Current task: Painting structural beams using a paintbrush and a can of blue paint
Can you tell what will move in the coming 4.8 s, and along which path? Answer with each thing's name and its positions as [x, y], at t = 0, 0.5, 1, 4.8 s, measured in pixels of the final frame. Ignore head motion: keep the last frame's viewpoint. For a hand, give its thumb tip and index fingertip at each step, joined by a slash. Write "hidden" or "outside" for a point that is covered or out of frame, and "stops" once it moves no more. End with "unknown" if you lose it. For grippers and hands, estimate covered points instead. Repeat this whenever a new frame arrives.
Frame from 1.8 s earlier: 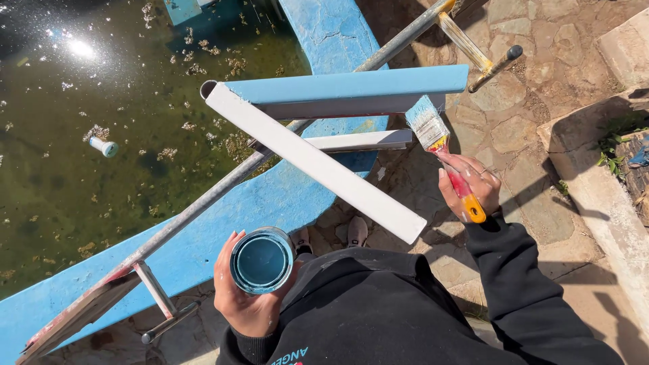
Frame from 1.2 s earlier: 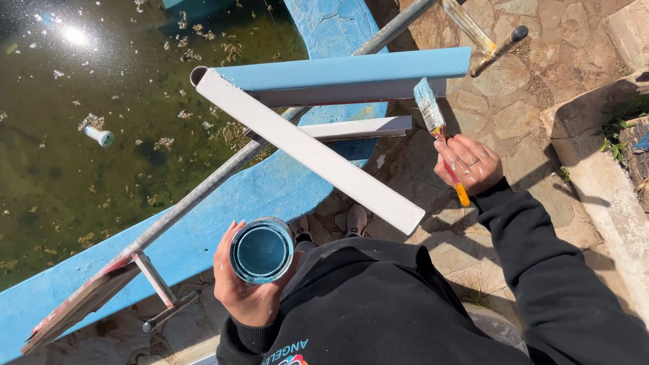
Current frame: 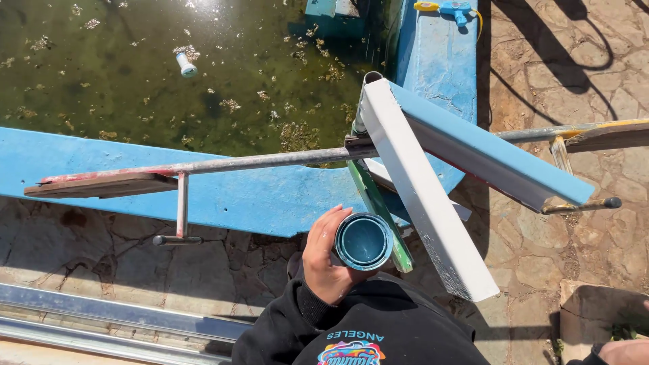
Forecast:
small can of blue paint: [363, 241] [277, 254] [209, 275] [173, 288]
left hand: [382, 260]/[349, 213] [297, 268]/[263, 226] [230, 290]/[197, 249] [193, 308]/[158, 259]

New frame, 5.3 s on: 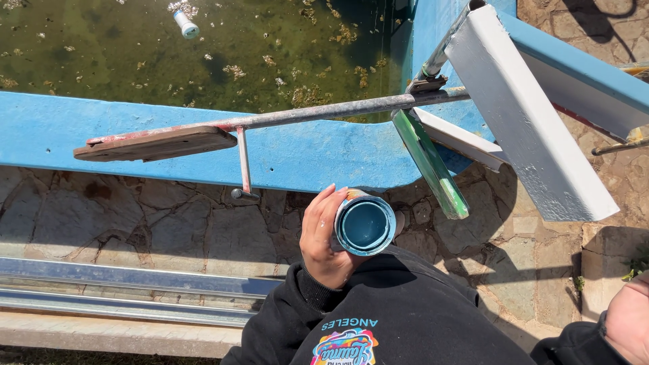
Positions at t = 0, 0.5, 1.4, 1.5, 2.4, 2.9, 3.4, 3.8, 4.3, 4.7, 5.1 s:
small can of blue paint: [364, 224] [374, 231] [371, 229] [372, 228] [409, 212] [415, 199] [456, 187] [468, 164] [510, 153] [507, 137] [450, 109]
paintbrush with red and yellow handle: hidden [603, 189] [557, 218] [560, 217] [540, 279] [530, 263] [592, 249] [591, 211] [638, 195] [599, 183] [517, 123]
left hand: [386, 240]/[346, 194] [386, 240]/[355, 204] [383, 234]/[351, 202] [383, 233]/[351, 200] [415, 218]/[393, 180] [430, 210]/[402, 167] [472, 203]/[443, 155] [482, 175]/[449, 137] [510, 157]/[491, 126] [502, 144]/[486, 110] [438, 111]/[438, 88]

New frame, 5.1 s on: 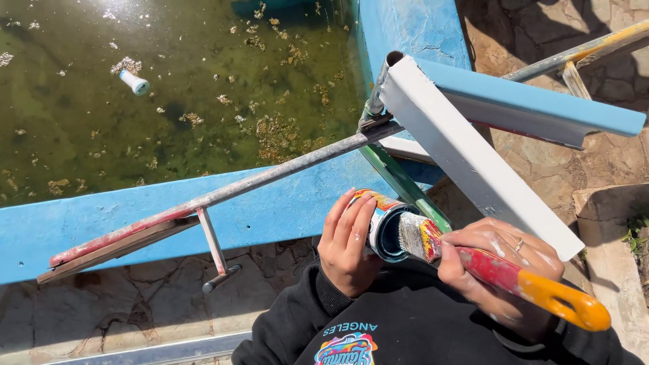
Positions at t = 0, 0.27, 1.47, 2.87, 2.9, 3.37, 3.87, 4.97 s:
small can of blue paint: [389, 227] [364, 229] [337, 218] [436, 200] [437, 199] [468, 214] [499, 219] [500, 214]
paintbrush with red and yellow handle: [456, 253] [425, 257] [419, 240] outside outside [558, 178] [567, 182] [590, 175]
left hand: [377, 232]/[372, 203] [355, 234]/[353, 202] [348, 246]/[328, 190] [460, 216]/[422, 173] [462, 217]/[424, 174] [493, 231]/[459, 184] [523, 244]/[489, 190] [525, 236]/[487, 185]
right hand: [443, 239]/[448, 245] [416, 243]/[419, 248] [430, 231]/[421, 239] outside outside [544, 184]/[564, 177] [557, 189]/[576, 186] [583, 174]/[591, 174]

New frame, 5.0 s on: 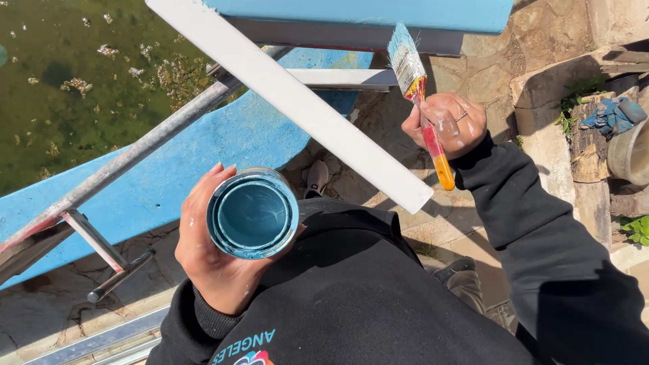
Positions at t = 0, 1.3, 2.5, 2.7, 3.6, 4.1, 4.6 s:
small can of blue paint: [253, 214] [269, 209] [227, 207] [236, 209] [167, 310] outside outside
paintbrush with red and yellow handle: [420, 104] [430, 99] outside [620, 51] [597, 241] [588, 309] [547, 364]
left hand: [294, 229]/[227, 181] [309, 227]/[243, 177] [267, 219]/[198, 180] [275, 221]/[207, 181] [211, 311]/[133, 288] outside/[148, 351] outside/[208, 345]
right hand: [413, 104]/[421, 104] [430, 105]/[441, 99] outside [636, 35]/[636, 48] unknown

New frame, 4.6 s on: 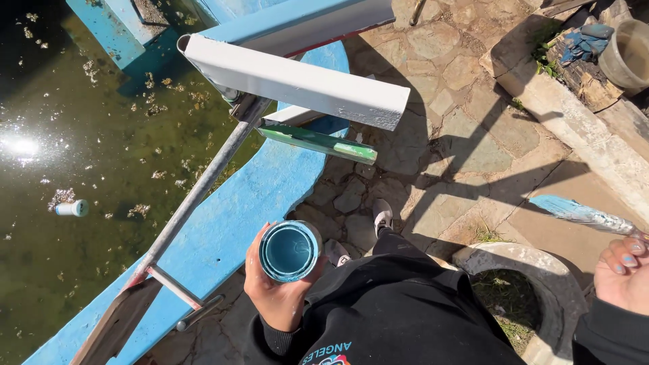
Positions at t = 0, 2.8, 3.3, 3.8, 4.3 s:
small can of blue paint: [290, 250] hidden hidden outside outside
paintbrush with red and yellow handle: [634, 229] outside outside outside outside
right hand: [644, 240]/[645, 252] outside outside unknown

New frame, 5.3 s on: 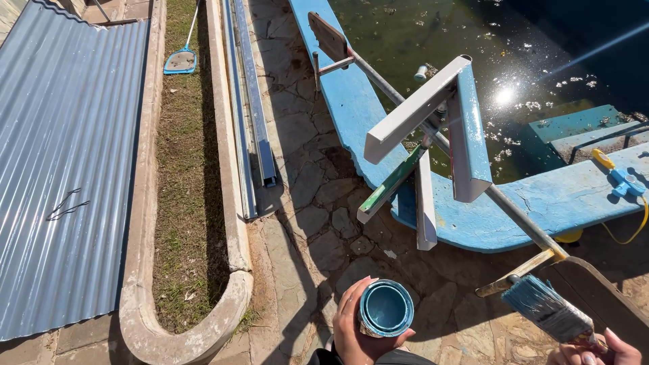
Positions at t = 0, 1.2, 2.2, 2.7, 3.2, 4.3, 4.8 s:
small can of blue paint: [385, 309] [381, 308] [371, 312] [365, 312] [356, 310] [365, 317] [361, 314]
paintbrush with red and yellow handle: [591, 343] [596, 337] [601, 355] outside outside [429, 358] [434, 346]
left hand: [412, 328]/[369, 278] [407, 324]/[363, 276] [385, 329]/[357, 281] [359, 321]/[352, 288] [361, 320]/[344, 283] [355, 311]/[357, 295] [345, 307]/[352, 290]
right hand: [605, 327]/[586, 355] [610, 323]/[601, 346] [614, 345]/[599, 361] outside outside [416, 358]/[425, 361] [428, 342]/[431, 339]

